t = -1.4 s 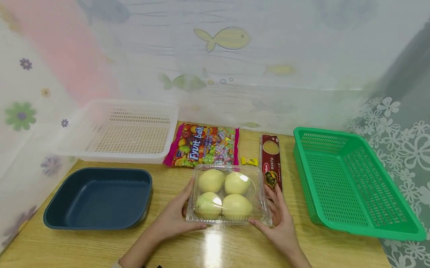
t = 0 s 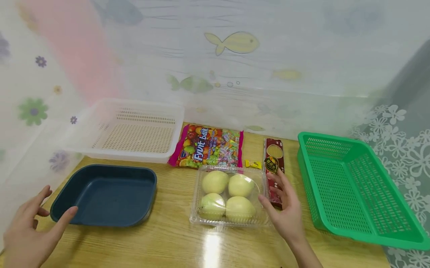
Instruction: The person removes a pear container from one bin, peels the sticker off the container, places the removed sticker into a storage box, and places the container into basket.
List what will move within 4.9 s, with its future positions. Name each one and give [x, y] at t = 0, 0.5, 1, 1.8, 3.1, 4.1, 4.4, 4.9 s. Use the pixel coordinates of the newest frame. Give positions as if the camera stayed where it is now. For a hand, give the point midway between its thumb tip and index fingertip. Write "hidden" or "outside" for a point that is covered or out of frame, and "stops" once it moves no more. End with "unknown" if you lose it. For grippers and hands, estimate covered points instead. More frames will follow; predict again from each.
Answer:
black and gold sticker: [271, 164] [246, 155] [207, 155] [155, 162] [120, 186] [127, 198] [139, 203] [139, 203]
left hand: [62, 196] [59, 206] [70, 207] [68, 204] [69, 205] [68, 204] [69, 204] [64, 201]
right hand: [267, 183] [245, 173] [212, 166] [164, 165] [124, 188] [125, 191] [125, 192] [137, 188]

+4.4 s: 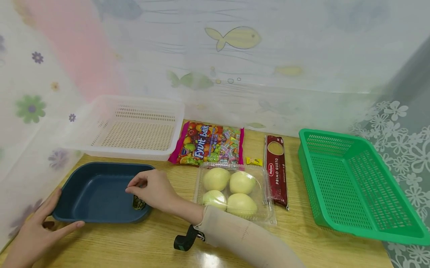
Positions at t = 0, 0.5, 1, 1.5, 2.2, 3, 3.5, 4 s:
left hand: [69, 203] [64, 200] [101, 194] [149, 198] [197, 187] [206, 190] [206, 197] [207, 197]
right hand: [126, 190] [138, 186] [174, 186] [214, 196] [267, 190] [259, 200] stops

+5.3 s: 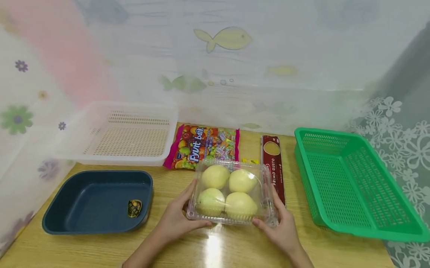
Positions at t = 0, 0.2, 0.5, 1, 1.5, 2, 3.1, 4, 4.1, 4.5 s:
clear plastic container of pears: [230, 192] [230, 189] [229, 180] [230, 164] [230, 154] [223, 146] [167, 141] [139, 133] [137, 132] [131, 129]
left hand: [202, 198] [202, 195] [200, 186] [199, 171] [198, 160] [187, 153] [135, 147] [104, 139] [102, 137] [96, 134]
right hand: [260, 201] [261, 198] [260, 190] [264, 174] [266, 165] [259, 157] [200, 145] [171, 134] [168, 134] [158, 130]

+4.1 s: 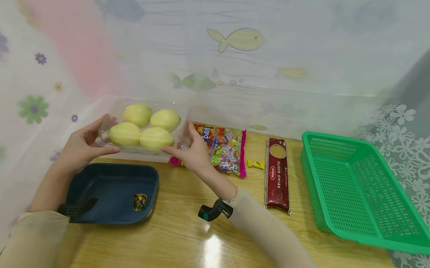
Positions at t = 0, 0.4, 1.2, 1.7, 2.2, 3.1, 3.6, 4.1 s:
clear plastic container of pears: [146, 128] [140, 126] [132, 125] [135, 125] [137, 127] stops
left hand: [112, 132] [106, 128] [101, 126] [106, 124] [110, 125] [110, 130] [107, 126] unknown
right hand: [176, 132] [166, 128] [155, 125] [154, 126] [155, 128] [155, 130] [146, 132] unknown

